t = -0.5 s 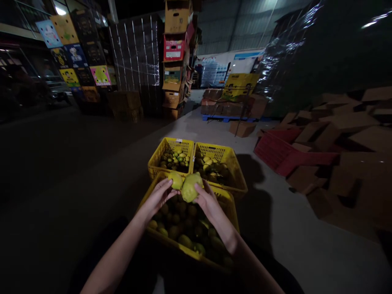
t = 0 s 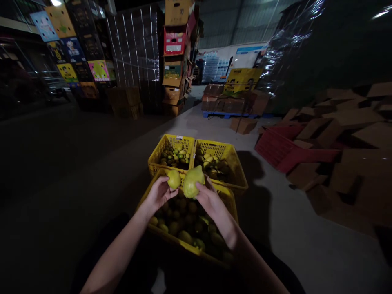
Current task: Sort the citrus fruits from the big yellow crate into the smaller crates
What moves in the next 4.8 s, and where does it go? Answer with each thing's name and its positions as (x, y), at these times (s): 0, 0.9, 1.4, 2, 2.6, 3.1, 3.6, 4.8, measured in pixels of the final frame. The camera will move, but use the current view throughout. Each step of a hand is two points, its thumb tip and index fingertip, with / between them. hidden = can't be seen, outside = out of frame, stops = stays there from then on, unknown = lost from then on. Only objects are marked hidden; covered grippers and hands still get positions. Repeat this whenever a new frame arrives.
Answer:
small round yellow-green citrus fruit: (174, 180) (171, 172) (173, 173) (179, 181) (188, 192) (182, 183) (183, 183) (188, 184)
large elongated yellow-green citrus fruit: (194, 182) (191, 181) (196, 176) (205, 187) (214, 200) (210, 185) (210, 186) (206, 190)
left hand: (170, 178)/(175, 177) (166, 173)/(173, 170) (168, 172)/(174, 173) (176, 178)/(181, 170) (186, 197)/(191, 182) (178, 173)/(188, 178) (184, 176)/(189, 180) (193, 195)/(189, 177)
right hand: (195, 185)/(198, 172) (197, 188)/(197, 173) (203, 179)/(198, 171) (210, 176)/(200, 176) (216, 182)/(204, 187) (217, 182)/(208, 180) (208, 192)/(211, 181) (196, 194)/(205, 180)

